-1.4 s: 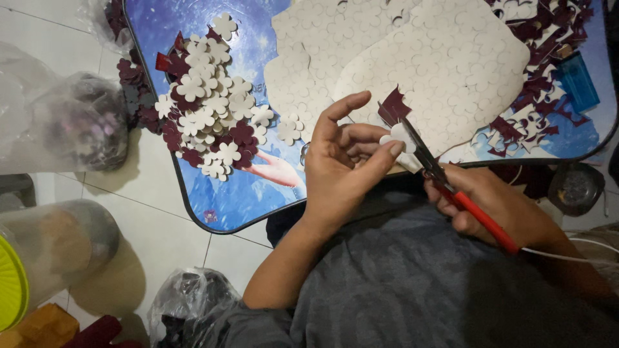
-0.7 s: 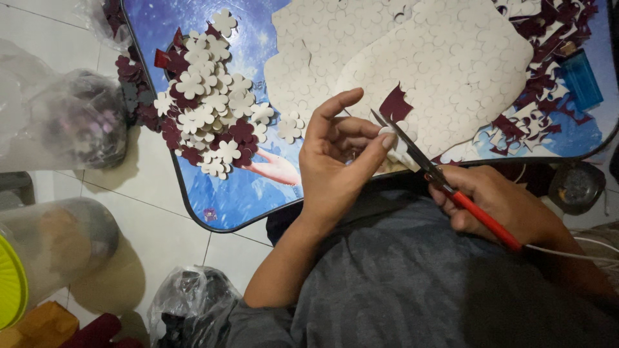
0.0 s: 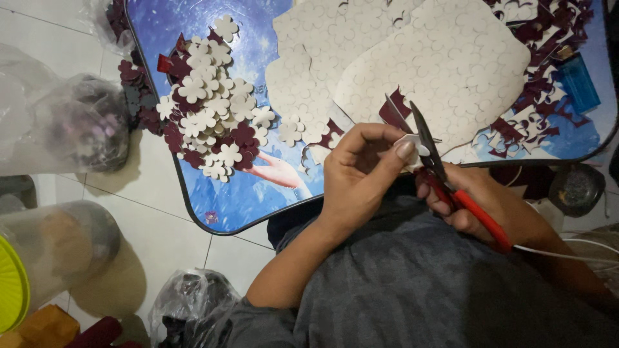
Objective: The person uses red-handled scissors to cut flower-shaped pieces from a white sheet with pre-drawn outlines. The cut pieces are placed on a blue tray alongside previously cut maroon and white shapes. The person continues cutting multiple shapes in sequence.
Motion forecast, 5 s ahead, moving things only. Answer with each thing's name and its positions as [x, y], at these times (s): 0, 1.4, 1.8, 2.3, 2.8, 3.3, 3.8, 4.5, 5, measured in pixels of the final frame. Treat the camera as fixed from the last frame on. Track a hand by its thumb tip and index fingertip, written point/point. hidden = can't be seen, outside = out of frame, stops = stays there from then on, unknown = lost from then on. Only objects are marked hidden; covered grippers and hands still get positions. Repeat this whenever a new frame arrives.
white and maroon flower cutout: [411, 152] [424, 157] [417, 159] [403, 158] [397, 152] [396, 144] [402, 151] [392, 147] [402, 149]
left hand: [403, 150]/[402, 138] [422, 159]/[414, 138] [415, 159]/[407, 139] [400, 156]/[390, 131] [390, 151]/[379, 130] [399, 149]/[379, 118] [408, 161]/[388, 122] [392, 152]/[371, 114] [397, 154]/[376, 117]
right hand: [466, 213]/[421, 191] [463, 215]/[414, 162] [461, 212]/[417, 178] [461, 219]/[432, 203] [458, 224]/[439, 209] [446, 217]/[423, 196] [453, 218]/[415, 178] [456, 218]/[436, 203] [454, 223]/[421, 191]

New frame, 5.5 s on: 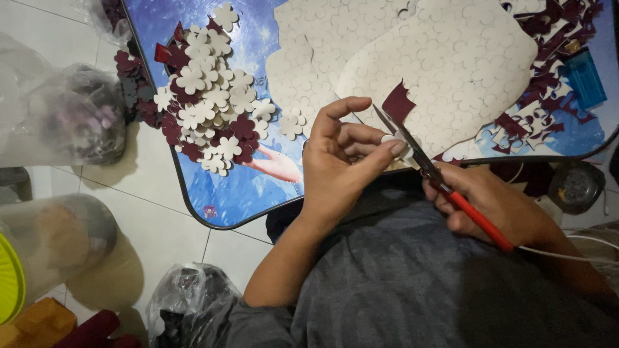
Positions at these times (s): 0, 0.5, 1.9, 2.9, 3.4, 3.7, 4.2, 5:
white and maroon flower cutout: [397, 147] [405, 148] [422, 140] [417, 146] [412, 145] [407, 146] [398, 143] [391, 135]
left hand: [391, 146]/[366, 102] [402, 152]/[378, 105] [418, 146]/[406, 131] [409, 149]/[399, 131] [403, 149]/[392, 126] [396, 146]/[384, 124] [388, 140]/[377, 118] [378, 133]/[366, 106]
right hand: [453, 223]/[435, 204] [453, 221]/[419, 185] [451, 207]/[426, 190] [454, 206]/[418, 187] [454, 208]/[423, 190] [454, 206]/[427, 193] [454, 211]/[434, 200] [434, 207]/[426, 189]

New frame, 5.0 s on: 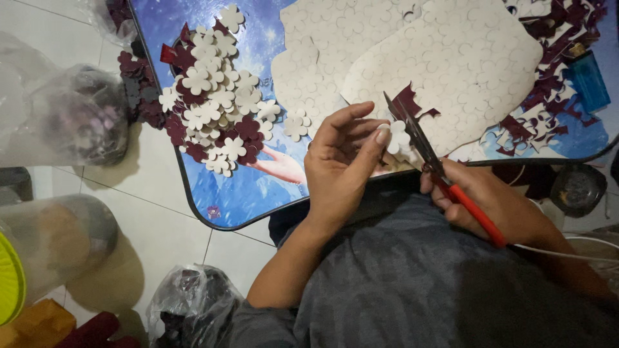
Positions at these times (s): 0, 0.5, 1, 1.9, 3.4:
red-handled scissors: [438, 173] [446, 169] [465, 158] [439, 116] [433, 169]
white and maroon flower cutout: [395, 137] [353, 142] [316, 146] [316, 146] hidden
small white sheet piece: [327, 151] [327, 151] [327, 151] [327, 151] [388, 106]
left hand: [382, 135]/[370, 107] [304, 127]/[304, 116] [329, 171]/[329, 165] [313, 160]/[311, 140] [372, 119]/[378, 106]
right hand: [438, 209]/[429, 191] [442, 206]/[435, 187] [453, 204]/[458, 175] [428, 140]/[455, 114] [437, 211]/[411, 171]

